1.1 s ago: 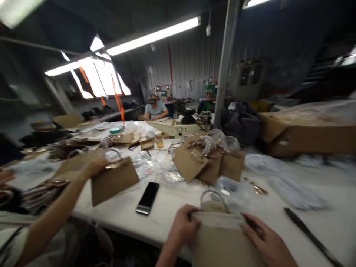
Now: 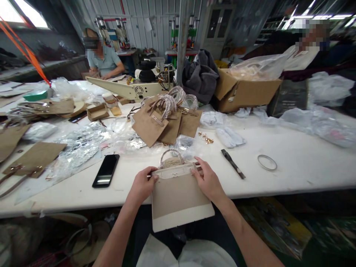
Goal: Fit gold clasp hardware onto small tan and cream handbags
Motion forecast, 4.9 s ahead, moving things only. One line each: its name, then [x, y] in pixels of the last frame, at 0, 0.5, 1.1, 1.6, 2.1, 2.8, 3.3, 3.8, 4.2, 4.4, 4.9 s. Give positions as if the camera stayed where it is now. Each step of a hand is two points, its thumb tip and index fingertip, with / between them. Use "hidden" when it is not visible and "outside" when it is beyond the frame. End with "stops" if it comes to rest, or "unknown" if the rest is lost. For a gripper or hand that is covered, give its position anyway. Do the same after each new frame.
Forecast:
small metal clasp backing plate: hidden hidden hidden hidden hidden hidden hidden [186, 147] [186, 147] [189, 146] [186, 166]
right hand: [194, 169]/[195, 158] [183, 180]/[176, 176] [183, 179]/[175, 178] [182, 180]/[176, 178] [182, 181]/[177, 178] [183, 179]/[175, 175] [193, 149]/[186, 150] [186, 150]/[184, 148] [187, 148]/[186, 148] [188, 146]/[187, 146] [189, 167]/[188, 168]

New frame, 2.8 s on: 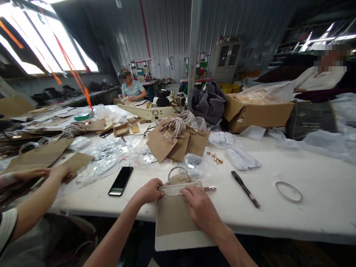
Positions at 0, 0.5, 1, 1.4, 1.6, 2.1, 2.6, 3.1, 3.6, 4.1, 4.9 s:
small metal clasp backing plate: hidden hidden [194, 165] [194, 165] [197, 164] [190, 183] [184, 208] [184, 209] [184, 210] [184, 208] [181, 193]
left hand: [161, 194]/[164, 190] [160, 194]/[163, 189] [161, 194]/[164, 190] [161, 194]/[164, 190] [161, 194]/[164, 190] [161, 195]/[164, 191] [171, 191]/[172, 183] [175, 197]/[180, 192] [174, 198]/[183, 191] [173, 200]/[180, 195] [176, 200]/[179, 192]
right hand: [188, 196]/[180, 191] [201, 167]/[194, 168] [193, 168]/[192, 166] [195, 166]/[194, 166] [196, 164]/[195, 164] [193, 184]/[192, 185] [188, 209]/[186, 211] [188, 211]/[186, 213] [188, 210]/[186, 212] [188, 209]/[186, 212] [187, 194]/[180, 197]

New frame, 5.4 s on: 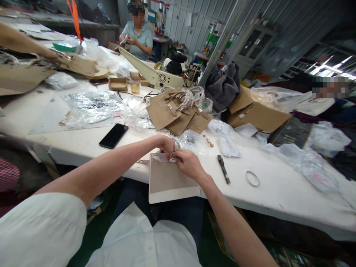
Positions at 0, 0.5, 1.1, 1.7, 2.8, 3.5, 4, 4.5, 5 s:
black metal punch tool: [224, 169] [224, 169] [224, 169] [224, 169] hidden [188, 156] [184, 155] [186, 154] [185, 151]

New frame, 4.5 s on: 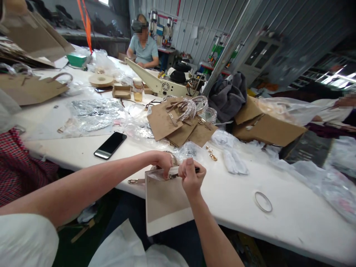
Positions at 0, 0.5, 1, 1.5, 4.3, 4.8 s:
black metal punch tool: [184, 173] [182, 170] [176, 163] [177, 164] [172, 160] [173, 168]
right hand: [189, 159]/[187, 175] [185, 150]/[184, 166] [176, 139]/[179, 155] [178, 139]/[182, 154] [171, 134]/[176, 151] [179, 146]/[181, 164]

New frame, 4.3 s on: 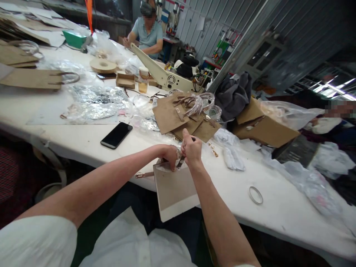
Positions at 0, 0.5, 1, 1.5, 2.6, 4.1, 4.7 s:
black metal punch tool: [186, 153] [188, 160] [198, 165] [195, 166] [181, 155] [178, 153] [192, 166]
right hand: [184, 128]/[187, 144] [192, 139]/[192, 157] [210, 149]/[202, 166] [204, 150]/[199, 167] [179, 129]/[183, 144] [172, 129]/[177, 144] [208, 153]/[200, 169]

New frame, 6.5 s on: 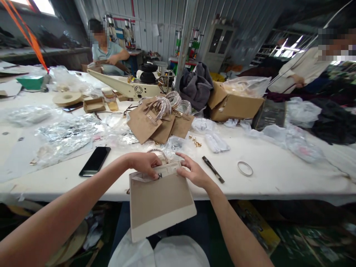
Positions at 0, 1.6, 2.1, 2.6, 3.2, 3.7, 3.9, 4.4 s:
tan and cream handbag panel with handle: [160, 200] hidden hidden [162, 193] [155, 187] [158, 189] stops
small metal clasp backing plate: [159, 176] hidden hidden [162, 171] [156, 167] hidden hidden hidden

